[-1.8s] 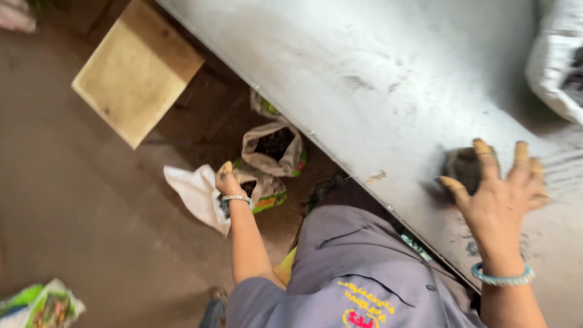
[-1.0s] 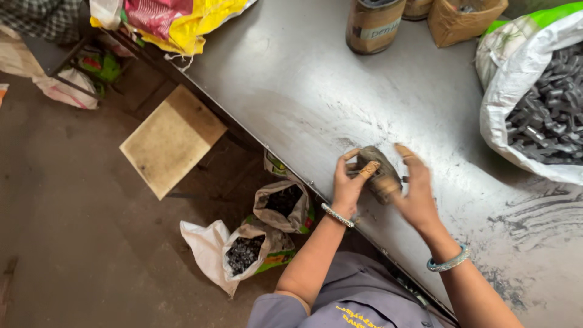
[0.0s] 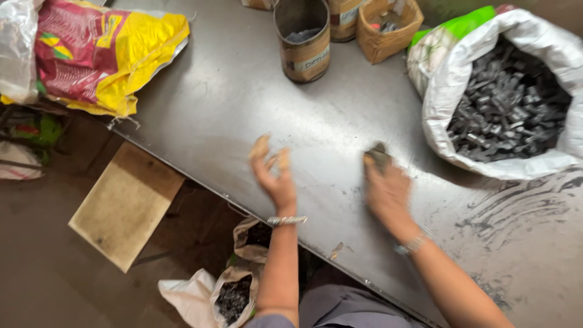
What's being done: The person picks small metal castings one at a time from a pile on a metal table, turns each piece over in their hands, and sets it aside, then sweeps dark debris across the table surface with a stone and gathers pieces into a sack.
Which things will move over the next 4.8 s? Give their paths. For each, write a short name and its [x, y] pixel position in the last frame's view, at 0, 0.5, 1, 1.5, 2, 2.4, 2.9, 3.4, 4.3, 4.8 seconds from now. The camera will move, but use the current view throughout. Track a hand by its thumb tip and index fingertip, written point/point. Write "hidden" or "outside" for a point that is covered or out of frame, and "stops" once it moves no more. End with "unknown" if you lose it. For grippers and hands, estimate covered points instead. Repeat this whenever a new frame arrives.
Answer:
dark grey-green stone-like wiping pad: [378, 159] [514, 245] [505, 242] [501, 240] [498, 241] [497, 238] [493, 235] [496, 242] [537, 229] [252, 174]
square taped cardboard box: [389, 27] [389, 21] [397, 34] outside outside outside outside outside hidden hidden
brown cylindrical tin labelled Dent: [303, 38] [303, 38] [303, 38] [303, 38] [303, 38] [304, 36] [350, 46] [400, 9] [383, 45] [383, 45]
left hand: [285, 151]/[268, 137] [391, 46]/[388, 10] [370, 55]/[372, 40] outside outside [327, 29]/outside [346, 66]/[343, 59] [400, 38]/[405, 30] [347, 86]/[316, 54] [233, 224]/[225, 197]
right hand: [376, 178]/[367, 158] [484, 261]/[493, 234] [473, 239]/[491, 221] [473, 239]/[498, 225] [473, 250]/[485, 234] [475, 261]/[481, 240] [470, 255]/[480, 234] [472, 263]/[482, 240] [499, 241]/[524, 218] [258, 192]/[241, 177]

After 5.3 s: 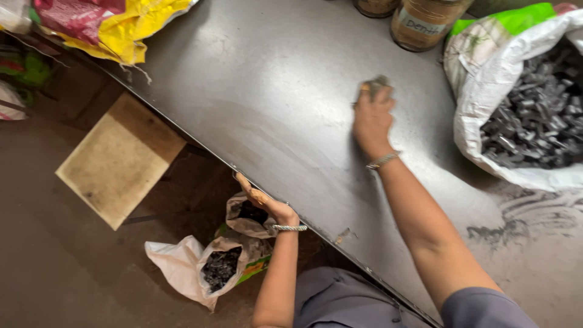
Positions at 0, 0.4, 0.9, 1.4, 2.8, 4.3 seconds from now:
dark grey-green stone-like wiping pad: [373, 93] [528, 218] [296, 162] hidden [409, 221] [521, 187]
left hand: [250, 194]/[237, 175] [253, 192]/[243, 171] [248, 192]/[238, 170] [251, 201]/[241, 180] [272, 173]/[255, 143] [334, 192]/[323, 164]
right hand: [356, 105]/[363, 82] [499, 218]/[513, 216] [307, 182]/[295, 160] unknown

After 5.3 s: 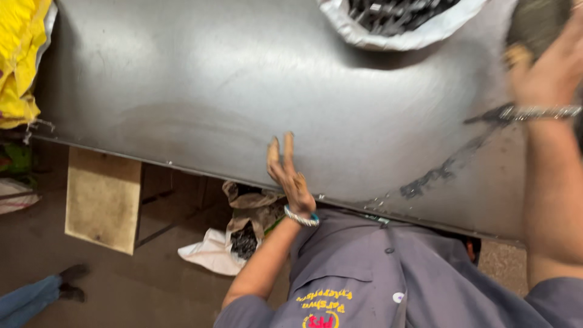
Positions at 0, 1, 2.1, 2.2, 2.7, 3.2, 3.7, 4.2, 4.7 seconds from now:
dark grey-green stone-like wiping pad: [537, 27] [525, 118] [410, 157] [451, 115] [441, 223] [567, 98] [540, 86] [490, 27] outside
left hand: [297, 176]/[286, 137] [308, 162]/[303, 120] [393, 203]/[386, 161] [395, 205]/[390, 163] [391, 210]/[390, 168] [392, 205]/[390, 165] [391, 205]/[387, 166] [384, 202]/[379, 165] [382, 200]/[378, 163]
right hand: [501, 59]/[557, 11] [521, 135]/[511, 130] [444, 167]/[422, 161] [474, 133]/[453, 122] [467, 243]/[451, 208] [554, 142]/[570, 119] [567, 96]/[556, 61] [504, 39]/outside outside

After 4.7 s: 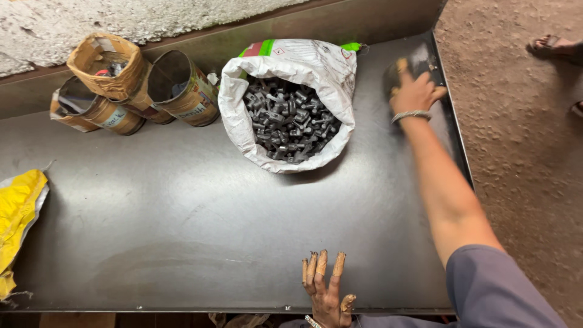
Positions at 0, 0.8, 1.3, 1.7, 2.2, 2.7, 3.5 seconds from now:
dark grey-green stone-like wiping pad: [399, 80] [469, 188] [438, 42] [422, 51] [428, 93] [333, 181] [222, 144]
left hand: [350, 295]/[338, 257] [349, 300]/[342, 264] [349, 291]/[337, 262] [347, 274]/[343, 256] [363, 276]/[344, 246] [327, 184]/[312, 158] [253, 143]/[228, 127]
right hand: [393, 89]/[399, 58] [462, 203]/[467, 181] [429, 55]/[435, 32] [422, 61]/[421, 41] [425, 107]/[431, 83] [367, 200]/[365, 160] [399, 197]/[393, 182]

